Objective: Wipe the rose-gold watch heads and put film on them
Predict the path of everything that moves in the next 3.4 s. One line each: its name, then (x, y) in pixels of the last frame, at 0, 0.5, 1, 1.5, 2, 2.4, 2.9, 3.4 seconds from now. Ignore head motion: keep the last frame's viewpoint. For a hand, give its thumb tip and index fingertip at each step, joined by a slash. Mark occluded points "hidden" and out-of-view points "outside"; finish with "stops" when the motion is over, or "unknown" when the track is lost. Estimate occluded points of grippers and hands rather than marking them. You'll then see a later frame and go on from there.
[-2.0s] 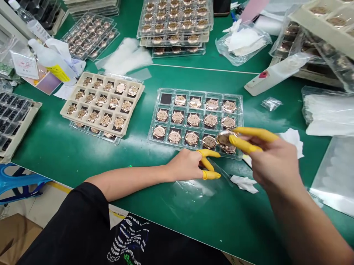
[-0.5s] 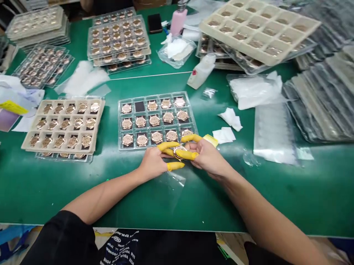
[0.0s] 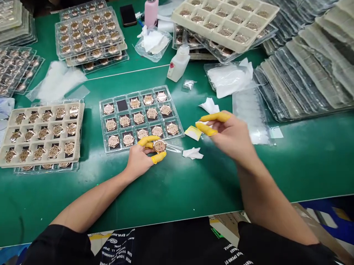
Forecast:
rose-gold watch head: (159, 146) (162, 149) (160, 149) (159, 148) (162, 152) (165, 157) (167, 158) (163, 152)
small white wiping cloth: (192, 153) (176, 152) (178, 148) (180, 143) (182, 139) (178, 135) (178, 134) (175, 138)
clear protective film strip: (174, 149) (166, 170) (166, 170) (167, 170) (167, 171) (172, 171) (172, 173) (170, 168)
left hand: (165, 155)/(159, 140) (168, 160)/(162, 143) (166, 161)/(163, 143) (166, 160)/(161, 142) (167, 161)/(163, 144) (169, 166)/(168, 151) (172, 171)/(169, 152) (169, 163)/(165, 145)
right hand: (189, 132)/(192, 129) (178, 151)/(176, 151) (166, 150)/(162, 150) (162, 148)/(159, 149) (175, 145)/(171, 139) (173, 148)/(173, 148) (175, 146)/(173, 146) (176, 144)/(176, 142)

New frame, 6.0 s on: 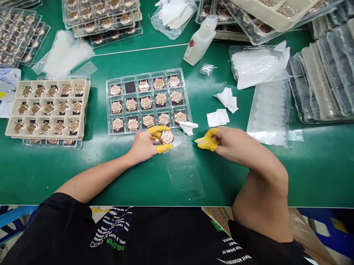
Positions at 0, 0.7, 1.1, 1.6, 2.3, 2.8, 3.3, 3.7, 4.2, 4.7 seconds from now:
rose-gold watch head: (167, 137) (167, 139) (165, 138) (164, 141) (164, 141) (164, 142) (168, 142) (172, 134) (133, 88) (131, 88)
clear protective film strip: (180, 143) (174, 151) (170, 156) hidden hidden hidden (180, 149) (180, 148) (179, 146) (180, 149)
left hand: (171, 149)/(169, 131) (171, 151)/(170, 133) (170, 150)/(169, 132) (170, 150)/(169, 130) (168, 153)/(168, 135) (168, 153)/(167, 136) (172, 153)/(172, 135) (174, 155)/(172, 132) (174, 152)/(174, 137) (174, 153)/(174, 140)

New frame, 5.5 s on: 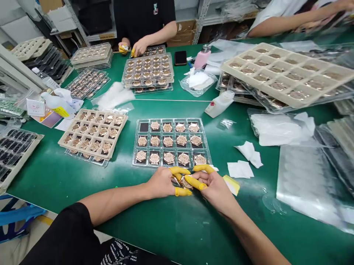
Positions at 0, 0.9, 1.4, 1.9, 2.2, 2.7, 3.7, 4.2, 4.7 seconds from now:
rose-gold watch head: (186, 181) (191, 190) (186, 178) (180, 178) (180, 178) (187, 182) (144, 125) stops
rose-gold watch head: (168, 127) (168, 127) (168, 127) (168, 127) (168, 127) (168, 127) (168, 128) (186, 176) (185, 176)
small white wiping cloth: (213, 169) (213, 169) (210, 171) (183, 176) (181, 176) (190, 180) (211, 188) (212, 187) (212, 186)
clear protective film strip: hidden (201, 199) (194, 192) (191, 198) (188, 197) (192, 194) (200, 189) (192, 195) (199, 186)
left hand: (192, 197)/(190, 175) (189, 205)/(193, 186) (189, 191)/(187, 172) (188, 189)/(187, 170) (189, 190)/(188, 171) (191, 195)/(193, 175) (191, 190)/(192, 179) (189, 192)/(188, 171) (191, 193)/(186, 170)
right hand: (183, 181)/(192, 173) (190, 191)/(193, 173) (211, 169)/(206, 168) (191, 180)/(185, 177) (192, 179)/(187, 177) (189, 180)/(189, 172) (167, 129)/(170, 125) (179, 182)/(188, 169) (217, 188)/(211, 185)

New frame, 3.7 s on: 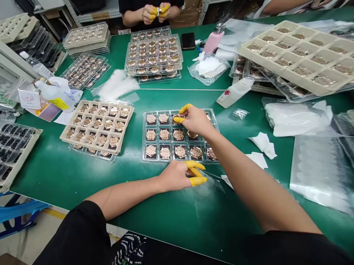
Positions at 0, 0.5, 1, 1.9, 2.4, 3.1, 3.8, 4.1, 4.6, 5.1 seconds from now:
rose-gold watch head: (178, 119) (201, 169) (201, 169) (199, 170) (196, 169) (197, 171) (199, 169) (201, 173) (203, 177) (202, 174)
small white wiping cloth: (227, 180) (226, 179) (226, 177) (253, 86) (197, 169) (197, 167) hidden hidden hidden hidden
clear protective film strip: (215, 181) (206, 187) (215, 178) (212, 178) hidden hidden (210, 177) (210, 180) (210, 186) (211, 193)
left hand: (205, 183)/(204, 171) (204, 185)/(200, 164) (207, 186)/(199, 163) (203, 184)/(201, 164) (204, 182)/(200, 162) (205, 185)/(201, 164) (203, 182)/(200, 162) (203, 184)/(201, 165) (205, 189)/(203, 171) (203, 186)/(202, 168)
right hand: (176, 120)/(179, 116) (196, 175)/(202, 161) (231, 179)/(224, 176) (251, 76)/(256, 78) (205, 168)/(199, 166) (205, 172)/(202, 170) (219, 159)/(217, 158) (217, 172)/(215, 162) (219, 174)/(216, 171) (219, 174)/(217, 174)

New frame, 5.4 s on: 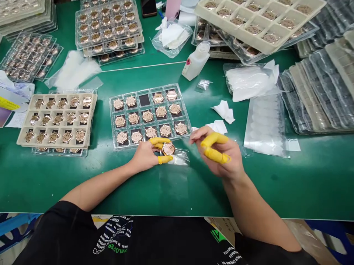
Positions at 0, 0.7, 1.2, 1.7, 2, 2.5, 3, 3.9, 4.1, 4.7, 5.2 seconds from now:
small white wiping cloth: (195, 130) (199, 136) (185, 149) (172, 145) (188, 130) (201, 114) stops
yellow and white pad: (208, 145) (208, 145) (208, 145) (208, 145) (208, 145) (208, 145) (208, 145) (208, 145) (208, 145) (209, 145) (186, 149)
clear protective film strip: (180, 157) (180, 159) (180, 160) (176, 160) (179, 157) (180, 156) (176, 160) (173, 162) (173, 162) (180, 159) (179, 160)
right hand: (192, 150)/(191, 151) (206, 128)/(209, 129) (195, 144)/(195, 144) (181, 155)/(180, 156) (197, 135)/(199, 135) (223, 126)/(226, 127) (174, 146)/(176, 146) (171, 147)/(172, 150) (171, 148)/(173, 150) (206, 148)/(212, 143) (185, 148)/(190, 150)

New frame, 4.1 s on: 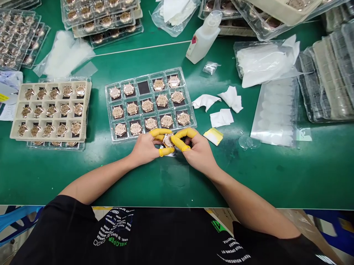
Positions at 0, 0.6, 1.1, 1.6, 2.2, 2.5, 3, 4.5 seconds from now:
yellow and white pad: (213, 136) (212, 136) (188, 140) (178, 141) hidden hidden hidden (200, 158)
clear protective film strip: (174, 154) (182, 151) (180, 152) (175, 153) (168, 155) (166, 156) hidden (184, 152)
right hand: (172, 139)/(174, 142) (209, 139)/(216, 134) (187, 139)/(193, 141) (177, 142)/(179, 143) (183, 145)/(167, 145) (181, 148)/(165, 149) (187, 142)/(173, 144) (189, 138)/(192, 127)

